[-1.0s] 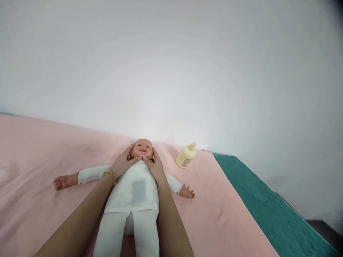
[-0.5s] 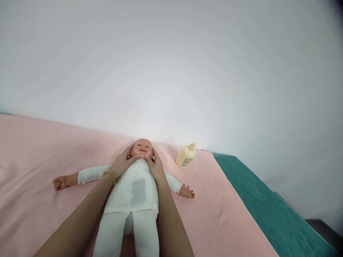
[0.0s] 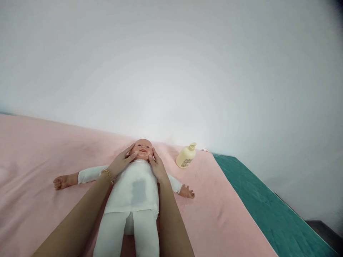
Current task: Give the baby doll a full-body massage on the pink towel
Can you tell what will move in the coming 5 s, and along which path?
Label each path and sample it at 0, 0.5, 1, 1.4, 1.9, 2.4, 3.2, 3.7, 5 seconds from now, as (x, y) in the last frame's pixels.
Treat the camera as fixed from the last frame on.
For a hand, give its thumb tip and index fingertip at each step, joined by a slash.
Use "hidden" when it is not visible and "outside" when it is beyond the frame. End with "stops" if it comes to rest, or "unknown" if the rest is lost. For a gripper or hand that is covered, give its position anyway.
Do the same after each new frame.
left hand: (138, 151)/(134, 144) (142, 155)/(136, 144) (138, 151)/(135, 143) (142, 156)/(135, 144) (140, 154)/(135, 144) (137, 150)/(135, 143) (139, 154)/(135, 144) (137, 151)/(134, 143) (145, 153)/(147, 154)
right hand: (149, 153)/(153, 147) (143, 157)/(152, 147) (150, 153)/(153, 147) (144, 156)/(152, 147) (146, 155)/(152, 147) (152, 152)/(152, 147) (145, 155)/(152, 147) (149, 153)/(153, 146) (197, 156)/(194, 151)

